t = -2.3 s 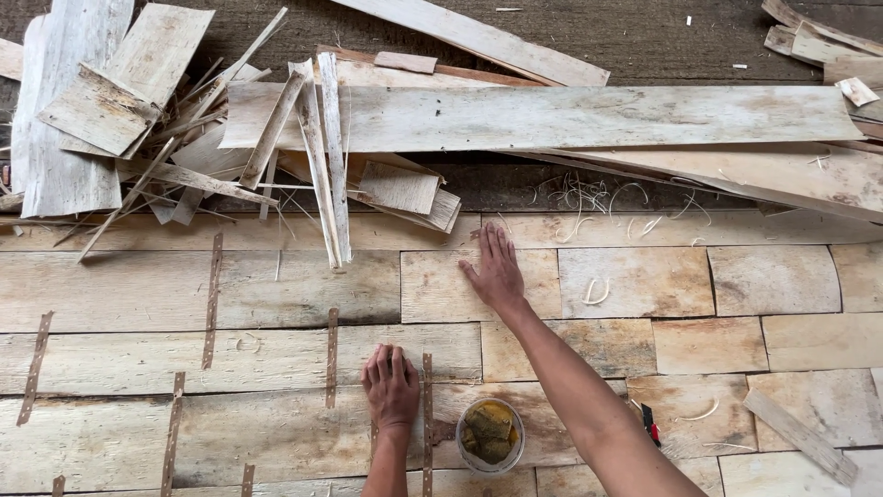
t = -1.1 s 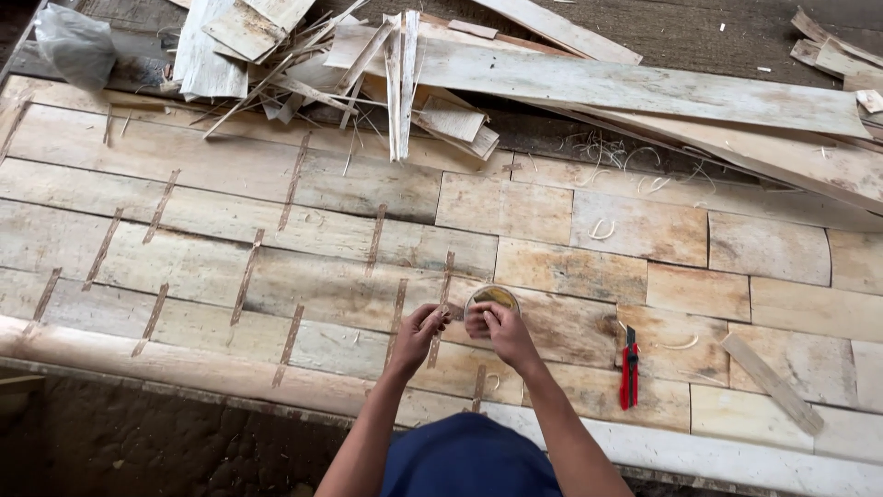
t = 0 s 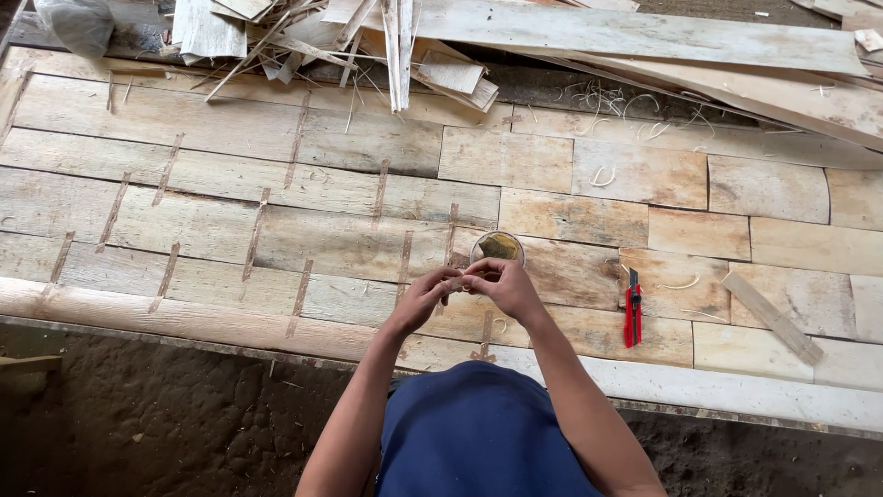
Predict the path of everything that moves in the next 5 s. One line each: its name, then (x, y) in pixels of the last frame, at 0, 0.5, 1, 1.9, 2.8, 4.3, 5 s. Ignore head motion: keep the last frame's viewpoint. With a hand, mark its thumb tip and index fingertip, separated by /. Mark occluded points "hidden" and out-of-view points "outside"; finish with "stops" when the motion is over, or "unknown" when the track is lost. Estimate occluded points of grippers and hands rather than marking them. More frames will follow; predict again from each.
small brown paper tape roll: (453, 284) (449, 283) (452, 283) (412, 294) (416, 300) stops
short brown paper tape piece: hidden hidden hidden (513, 261) (501, 261) (494, 261) (495, 255)
left hand: (452, 282)/(467, 274) (461, 287)/(467, 278) (460, 283)/(470, 279) (410, 287)/(418, 288) (418, 294)/(422, 296) stops
right hand: (461, 279)/(464, 273) (459, 286)/(465, 273) (459, 284)/(464, 277) (510, 263)/(519, 257) (529, 273)/(507, 261) (509, 276)/(496, 272) (484, 283)/(491, 259)

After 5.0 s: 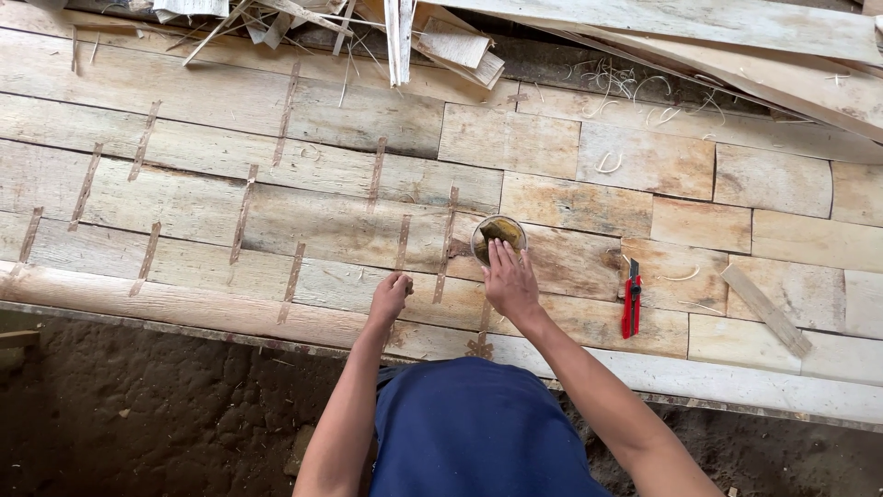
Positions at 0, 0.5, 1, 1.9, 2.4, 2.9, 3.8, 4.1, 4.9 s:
small brown paper tape roll: (407, 287) (407, 287) (407, 289) (414, 260) hidden hidden hidden hidden hidden
short brown paper tape piece: (494, 242) (497, 244) (499, 246) (491, 246) (492, 243) (505, 214) (525, 87) (516, 84) (516, 88)
left hand: (410, 279)/(415, 281) (410, 281)/(415, 282) (411, 282)/(415, 285) (425, 258)/(424, 256) (429, 228)/(426, 212) (435, 205)/(435, 191) (431, 206)/(431, 191) stops
right hand: (483, 270)/(490, 245) (479, 264)/(490, 243) (512, 255)/(516, 250) (502, 252)/(505, 255) (500, 251)/(506, 251) (513, 218)/(514, 219) (530, 91)/(533, 94) (523, 88)/(524, 91) (523, 96)/(521, 99)

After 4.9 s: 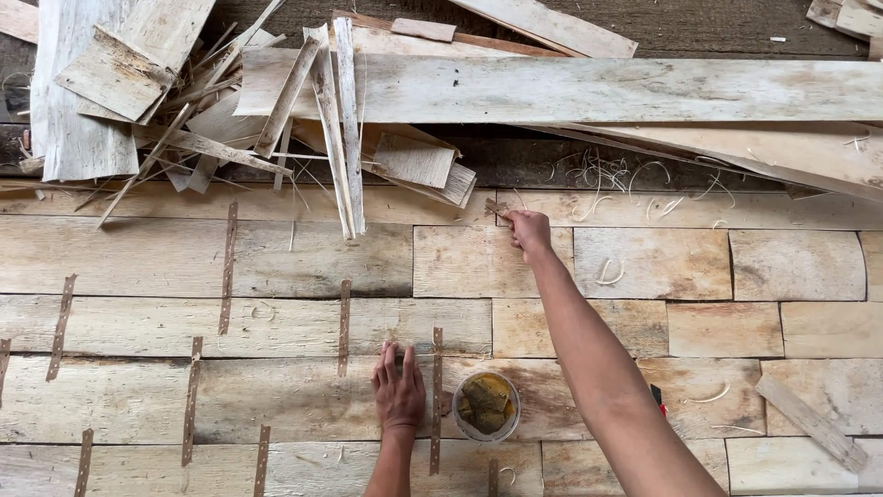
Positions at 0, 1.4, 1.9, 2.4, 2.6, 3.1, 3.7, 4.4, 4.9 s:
right hand: (505, 215)/(502, 220) (501, 216)/(505, 222) (504, 211)/(506, 220) (476, 236)/(494, 207) (470, 229)/(492, 203) (469, 229)/(489, 200) (477, 233)/(494, 206) (465, 230)/(492, 201) (464, 226)/(491, 197)

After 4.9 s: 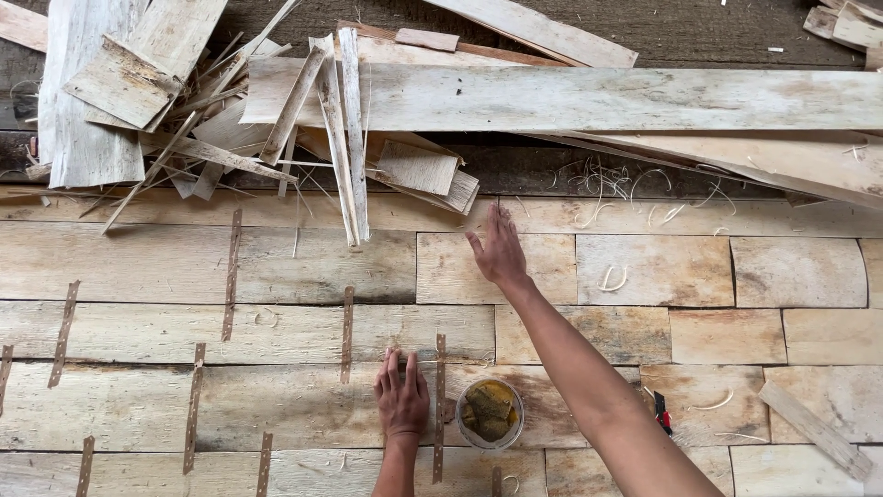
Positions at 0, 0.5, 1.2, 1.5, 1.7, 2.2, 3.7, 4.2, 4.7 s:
left hand: (419, 372)/(415, 352) (420, 371)/(415, 351) (419, 372)/(414, 353) (419, 371)/(414, 351) (419, 371)/(416, 353) (414, 390)/(410, 373) outside outside outside
right hand: (466, 232)/(493, 203) (472, 241)/(493, 211) (526, 212)/(528, 217) (582, 185)/(591, 173) (581, 235)/(583, 240) (558, 424)/(558, 427) outside outside/(457, 491) (489, 496)/(503, 481)

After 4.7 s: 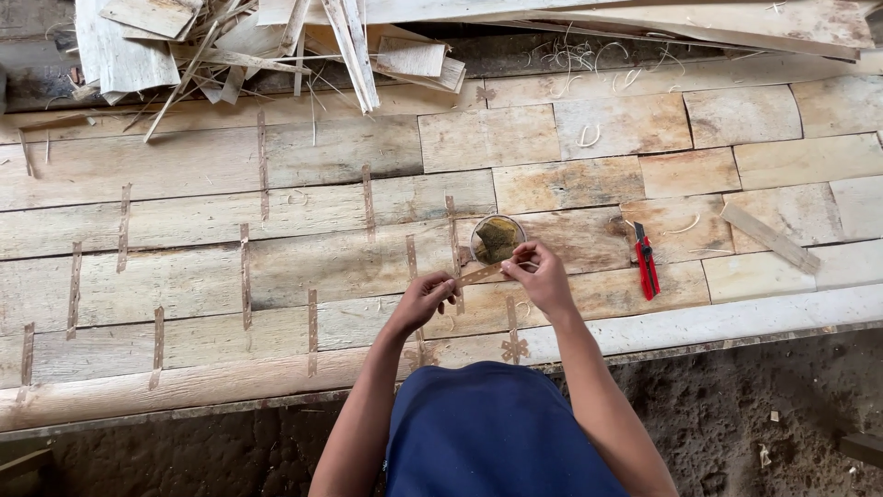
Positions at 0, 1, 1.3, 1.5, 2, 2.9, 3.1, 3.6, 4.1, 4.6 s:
small brown paper tape roll: (447, 289) (444, 289) (450, 289) (449, 292) (442, 292) (446, 286) (443, 288) (440, 285) (396, 271) (388, 292)
long perforated brown tape strip: (479, 275) (471, 284) (469, 286) (467, 288) (478, 286) (461, 296) (460, 298) (458, 296) (518, 256) (494, 261)
left hand: (454, 280)/(459, 288) (451, 285)/(455, 289) (462, 289)/(463, 294) (456, 290)/(459, 293) (450, 289)/(454, 292) (462, 297)/(459, 285) (460, 296)/(457, 286) (452, 289)/(451, 284) (409, 270)/(406, 263) (476, 283)/(464, 246)
right hand: (507, 266)/(516, 254) (526, 253)/(531, 243) (462, 292)/(460, 284) (476, 287)/(474, 276) (504, 280)/(502, 271) (462, 295)/(459, 285) (461, 297)/(459, 284) (451, 290)/(464, 285) (521, 232)/(541, 227) (502, 231)/(516, 229)

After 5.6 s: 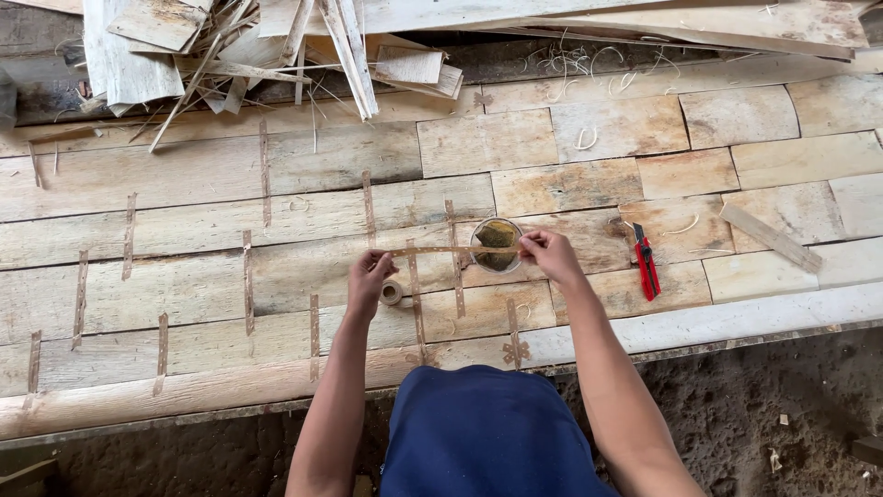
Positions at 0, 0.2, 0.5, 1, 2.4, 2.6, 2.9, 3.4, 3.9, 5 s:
long perforated brown tape strip: (453, 250) (449, 247) (453, 244) (449, 247) (434, 260) (435, 262) (436, 260) (437, 258) (439, 255) (431, 262)
left hand: (388, 255)/(391, 254) (379, 243)/(378, 242) (467, 275)/(465, 286) (472, 274)/(474, 281) (469, 324)/(470, 282) (472, 324)/(471, 281) (478, 330)/(476, 281) (483, 326)/(481, 277) (479, 323)/(479, 274) (476, 317)/(473, 274)
right hand: (524, 242)/(522, 239) (519, 247)/(518, 245) (515, 251)/(516, 247) (509, 260)/(510, 258) (477, 288)/(482, 288) (474, 287)/(478, 288) (477, 286)/(479, 288) (484, 286)/(481, 287) (483, 282)/(484, 288) (491, 285)/(489, 287)

